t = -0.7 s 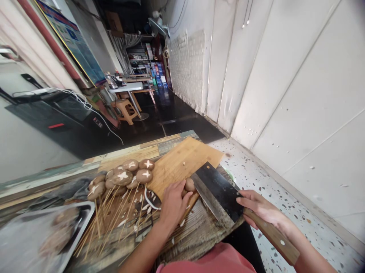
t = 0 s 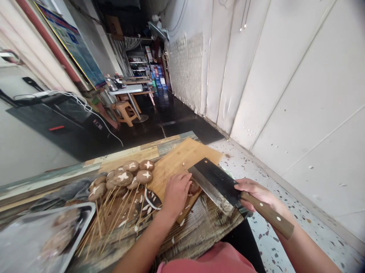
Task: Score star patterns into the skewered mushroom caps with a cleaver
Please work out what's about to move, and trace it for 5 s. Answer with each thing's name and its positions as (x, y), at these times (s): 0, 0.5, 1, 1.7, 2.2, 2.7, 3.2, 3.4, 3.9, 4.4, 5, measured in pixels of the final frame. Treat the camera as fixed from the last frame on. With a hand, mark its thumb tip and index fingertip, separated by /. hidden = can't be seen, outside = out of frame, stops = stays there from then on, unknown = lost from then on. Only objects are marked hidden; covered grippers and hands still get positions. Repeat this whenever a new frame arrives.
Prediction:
cleaver with wooden handle: (228, 193) (235, 192) (234, 193) (247, 195) (258, 198) (228, 208) (227, 209) (226, 209) (230, 204) (216, 213) (229, 212)
skewer with two mushroom caps: (192, 188) (185, 191) (185, 191) (196, 189) (199, 182) (187, 180) stops
left hand: (191, 180)/(194, 176) (180, 171)/(183, 173) (146, 192)/(143, 193) (203, 197)/(195, 187) (195, 188)/(209, 182) (186, 192)/(185, 180) (187, 191)/(188, 182) (187, 191)/(187, 182) (188, 191)/(188, 183) (189, 194)/(192, 188) (192, 192)/(191, 183)
right hand: (234, 183)/(232, 184) (241, 185)/(240, 186) (240, 187)/(242, 193) unknown

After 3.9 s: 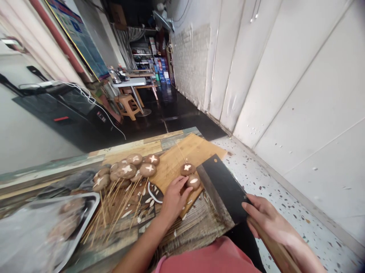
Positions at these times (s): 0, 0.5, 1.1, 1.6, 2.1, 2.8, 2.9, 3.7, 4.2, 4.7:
cleaver with wooden handle: (234, 202) (218, 210) (232, 209) (232, 202) (233, 204) (228, 201) (230, 200) (215, 212) (214, 212) (229, 214)
left hand: (190, 186)/(191, 178) (192, 189)/(194, 184) (194, 188)/(193, 179) (195, 188)/(191, 178) (193, 188)/(190, 178) (193, 188)/(191, 178) (193, 188)/(191, 179) (192, 192)/(194, 187) (193, 191)/(195, 189) (197, 189)/(193, 180)
right hand: (238, 203)/(244, 214) (243, 241)/(227, 218) (240, 212)/(245, 226) (236, 203)/(244, 212) (238, 203)/(246, 215) (233, 196)/(239, 206) (234, 199)/(242, 209) (235, 241)/(222, 218) (230, 236)/(219, 214) (236, 220)/(234, 231)

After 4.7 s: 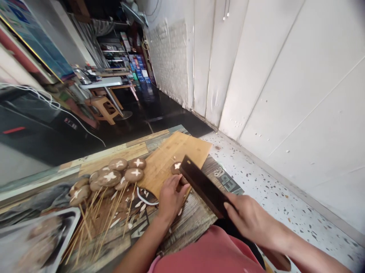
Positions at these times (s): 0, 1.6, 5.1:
cleaver with wooden handle: (218, 200) (217, 192) hidden
left hand: (188, 184)/(183, 176) (182, 183)/(181, 175) outside/(39, 265)
right hand: (224, 203)/(224, 214) (222, 186)/(223, 190) unknown

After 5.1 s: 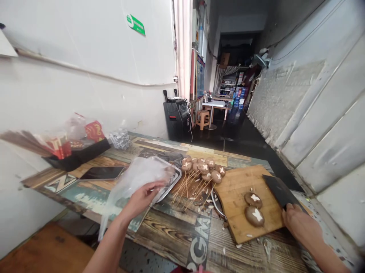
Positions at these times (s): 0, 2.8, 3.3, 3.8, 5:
skewer with two mushroom caps: (254, 209) hidden hidden hidden (126, 177)
translucent plastic bag: (137, 180) (140, 178) (141, 175) (147, 177) (138, 179)
left hand: (160, 189)/(165, 187) (180, 204)/(186, 195) (175, 213)/(181, 207) (129, 189)/(121, 176) (151, 209)/(156, 196)

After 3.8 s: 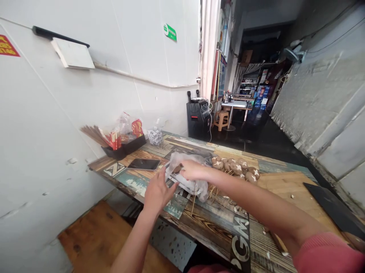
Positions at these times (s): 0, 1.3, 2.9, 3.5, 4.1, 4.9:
skewer with two mushroom caps: (253, 175) (252, 177) (183, 166) hidden hidden hidden
bunch of mushroom skewers: (236, 168) (236, 168) (236, 168) (236, 168) (235, 168) (234, 154)
left hand: (173, 181)/(165, 168) (200, 201)/(202, 189) (218, 212)/(223, 198) (202, 203)/(207, 195) (209, 211)/(215, 203) (208, 211)/(212, 199)

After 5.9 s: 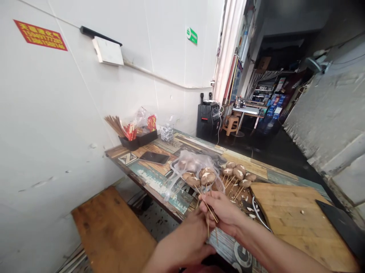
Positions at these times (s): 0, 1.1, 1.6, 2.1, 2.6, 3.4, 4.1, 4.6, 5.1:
translucent plastic bag: (191, 170) (190, 166) (191, 163) (193, 164) (194, 161) (197, 160) (192, 162) stops
bunch of mushroom skewers: (200, 180) (188, 164) (186, 160) (189, 162) (188, 165) (187, 161) (186, 160) (186, 160) hidden
left hand: (202, 206)/(200, 199) (167, 172)/(166, 177) (176, 162)/(174, 157) (186, 143)/(185, 145) (187, 143)/(186, 145) (187, 149)/(187, 150) (171, 175)/(168, 182) (169, 173)/(169, 178) (168, 172)/(165, 173)
right hand: (196, 194)/(202, 201) (176, 174)/(174, 178) (174, 173)/(173, 173) (177, 175)/(175, 175) (182, 186)/(181, 191) (186, 161)/(186, 161) unknown

